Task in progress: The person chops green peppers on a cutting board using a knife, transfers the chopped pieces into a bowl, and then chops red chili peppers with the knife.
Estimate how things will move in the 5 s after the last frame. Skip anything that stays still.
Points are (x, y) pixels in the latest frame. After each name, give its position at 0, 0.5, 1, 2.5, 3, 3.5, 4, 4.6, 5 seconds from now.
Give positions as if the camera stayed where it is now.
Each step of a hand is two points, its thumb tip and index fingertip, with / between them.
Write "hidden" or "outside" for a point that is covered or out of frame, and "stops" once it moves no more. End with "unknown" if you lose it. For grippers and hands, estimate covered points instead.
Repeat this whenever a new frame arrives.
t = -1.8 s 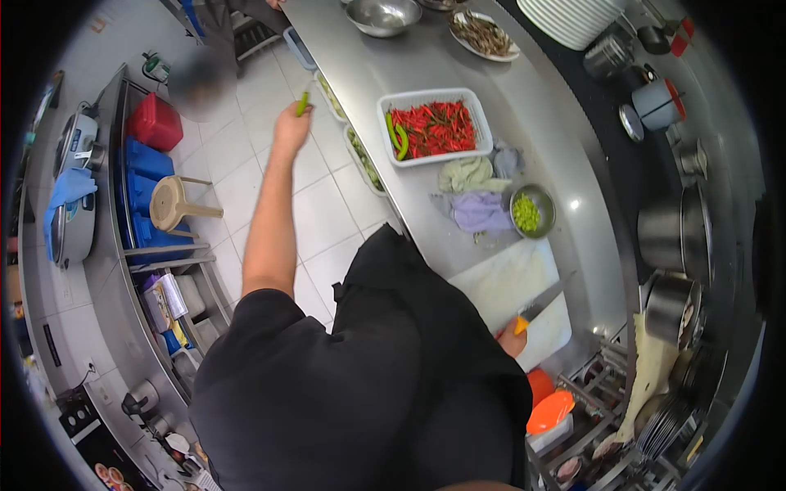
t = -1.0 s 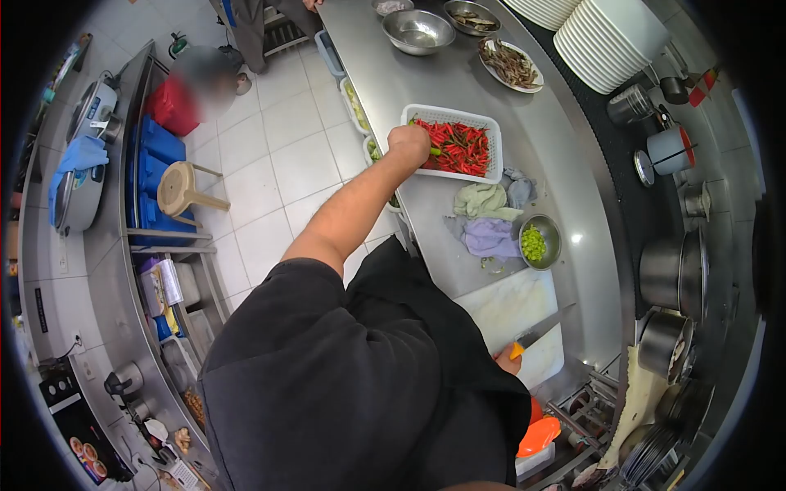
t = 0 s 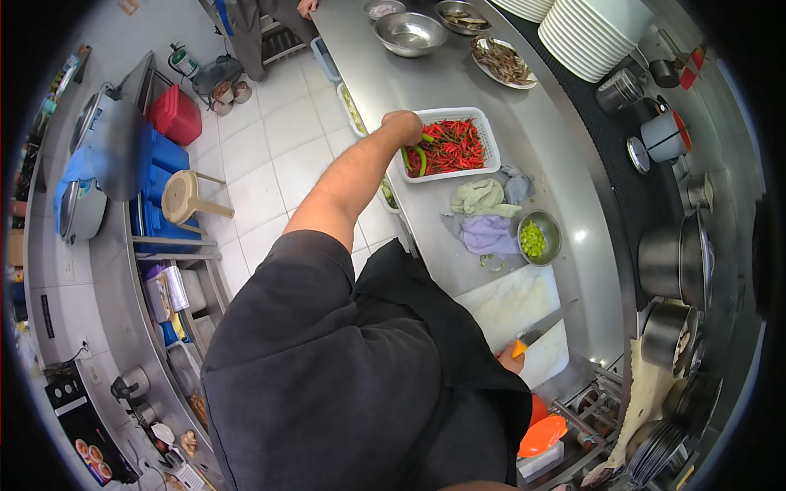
long green pepper: (426, 136) (403, 105) (513, 296) (524, 313) (515, 327) stops
long green pepper: (407, 157) (414, 138) (514, 319) (515, 324) (509, 330) stops
left hand: (405, 140)/(406, 140) (404, 120)/(393, 124) (511, 308)/(503, 306) (510, 313)/(515, 307) (505, 321)/(517, 320) (504, 320)/(512, 320) stops
right hand: (515, 341)/(510, 346) (517, 343)/(512, 349) (517, 346)/(510, 352) (517, 349)/(510, 354) (511, 357)/(513, 363) (502, 360)/(506, 365) (510, 357)/(514, 362) (509, 354)/(512, 356) (504, 348)/(512, 352)

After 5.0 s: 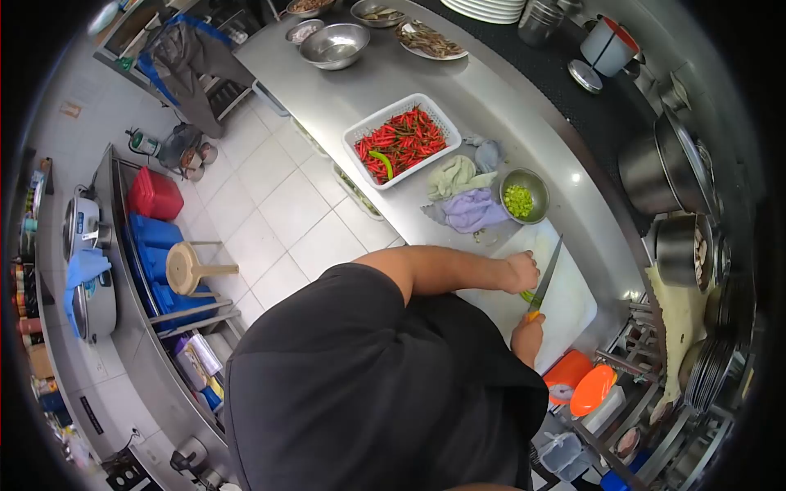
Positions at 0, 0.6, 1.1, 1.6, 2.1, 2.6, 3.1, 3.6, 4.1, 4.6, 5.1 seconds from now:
long green pepper: (528, 295) (530, 294) (528, 292) (528, 290) (528, 289) stops
long green pepper: (526, 298) (528, 296) (526, 296) (526, 294) (525, 292) stops

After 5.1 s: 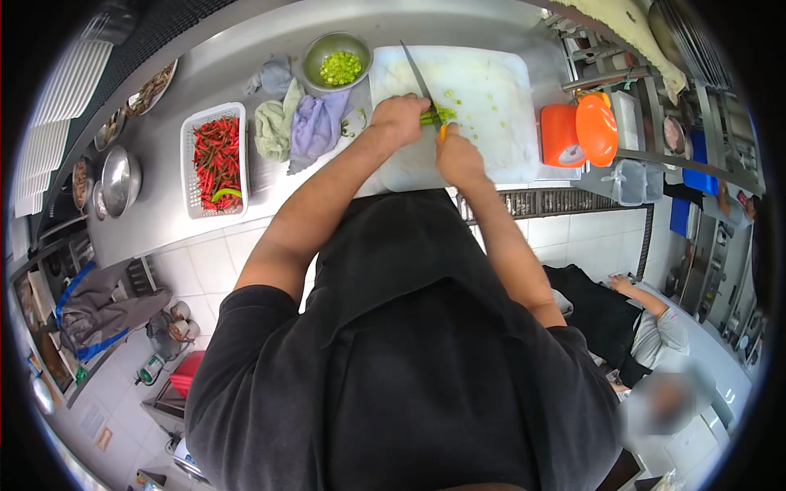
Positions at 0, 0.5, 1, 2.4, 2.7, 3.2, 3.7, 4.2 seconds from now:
orange-handled kitchen knife: (429, 97) (427, 97) (423, 98) (419, 96) (421, 99) (418, 101) stops
long green pepper: (426, 123) (423, 121) (422, 119) (420, 118) (416, 119) stops
left hand: (416, 124)/(422, 112) (416, 124)/(419, 111) (418, 124)/(417, 112) (415, 121)/(413, 113) (407, 123)/(409, 119) (402, 122)/(404, 118) stops

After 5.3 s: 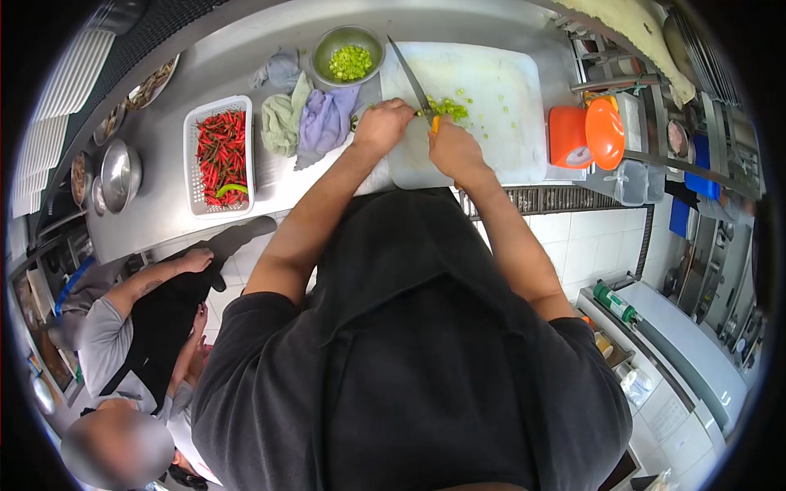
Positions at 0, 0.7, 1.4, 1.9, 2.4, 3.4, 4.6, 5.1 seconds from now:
orange-handled kitchen knife: (420, 95) (417, 100) (462, 103) (468, 119) (494, 125) (451, 137) (470, 95) (470, 99)
pile of chopped green pepper: (450, 109) (450, 109) (456, 111) (481, 113) (473, 114) (473, 114) (473, 114) hidden
left hand: (409, 118)/(410, 114) (403, 120)/(408, 116) (362, 117)/(357, 100) (492, 125)/(495, 75) (462, 105)/(445, 78) (469, 113)/(470, 90) (369, 66)/(366, 54) (225, 192)/(227, 178)
right hand: (433, 137)/(445, 131) (427, 144)/(442, 138) (468, 144)/(482, 145) (477, 163)/(493, 158) (491, 172)/(503, 172) (444, 172)/(444, 184) (469, 136)/(477, 148) (476, 137)/(487, 143)

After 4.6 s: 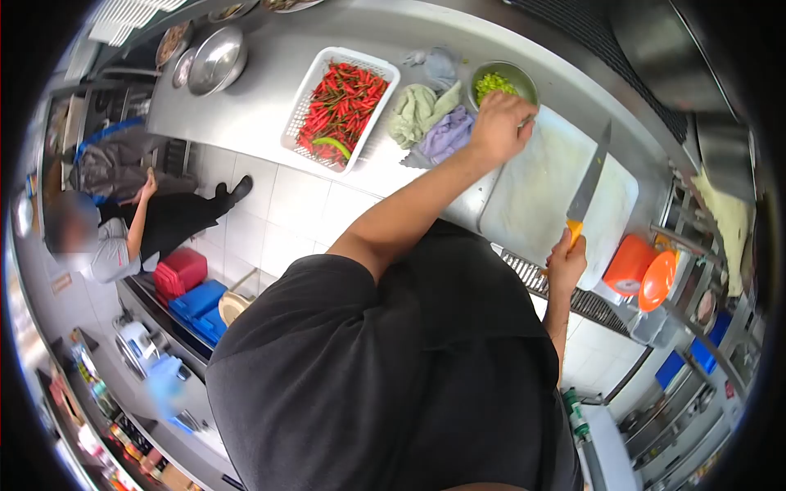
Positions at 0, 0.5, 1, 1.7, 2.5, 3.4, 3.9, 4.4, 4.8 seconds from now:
orange-handled kitchen knife: (585, 196) (579, 195) (579, 200) (571, 206) (567, 195) (564, 188) stops
curved green pepper: (333, 142) (341, 148) (325, 122) (547, 193) (547, 192) (546, 194) (545, 192) stops
left hand: (530, 124)/(534, 112) (329, 147)/(339, 135) (321, 132)/(323, 117) (543, 194)/(544, 187) (541, 193)/(546, 188) (543, 192)/(550, 190) (542, 194)/(549, 192) (541, 190)/(549, 187) (536, 189)/(545, 185)
right hand: (565, 230)/(564, 241) (566, 230)/(569, 239) (568, 232)/(568, 242) (563, 241)/(571, 243) (557, 233)/(565, 234) (553, 227)/(562, 229) (551, 225)/(560, 227) (547, 218)/(557, 219) (550, 218)/(561, 218)

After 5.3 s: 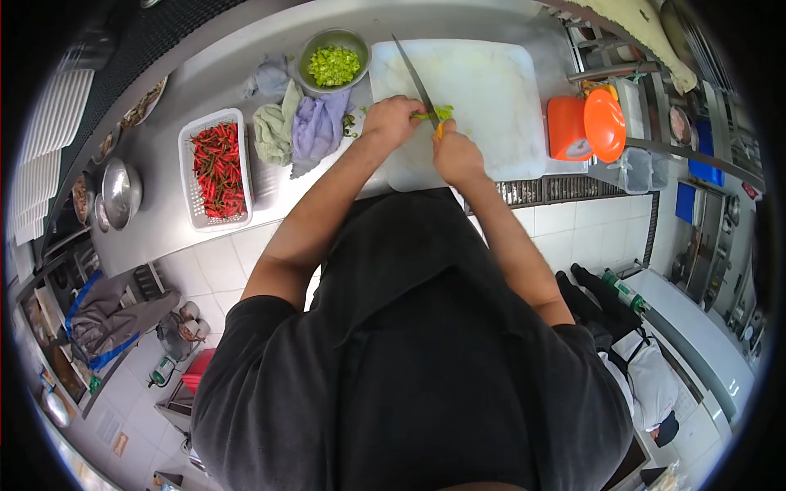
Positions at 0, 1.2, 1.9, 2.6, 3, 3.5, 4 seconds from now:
orange-handled kitchen knife: (424, 96) (419, 97) (416, 98) (411, 95) (445, 104) (494, 138) (441, 140)
left hand: (415, 119)/(419, 111) (411, 119)/(413, 116) (412, 119)/(412, 116) (410, 123)/(409, 119) (411, 115)/(407, 94) (434, 103)/(424, 78) (458, 112)/(462, 94)
right hand: (434, 139)/(448, 132) (432, 139)/(445, 133) (428, 141)/(442, 136) (423, 143)/(437, 136) (456, 149)/(472, 144) (492, 176)/(491, 183) (440, 178)/(444, 190)

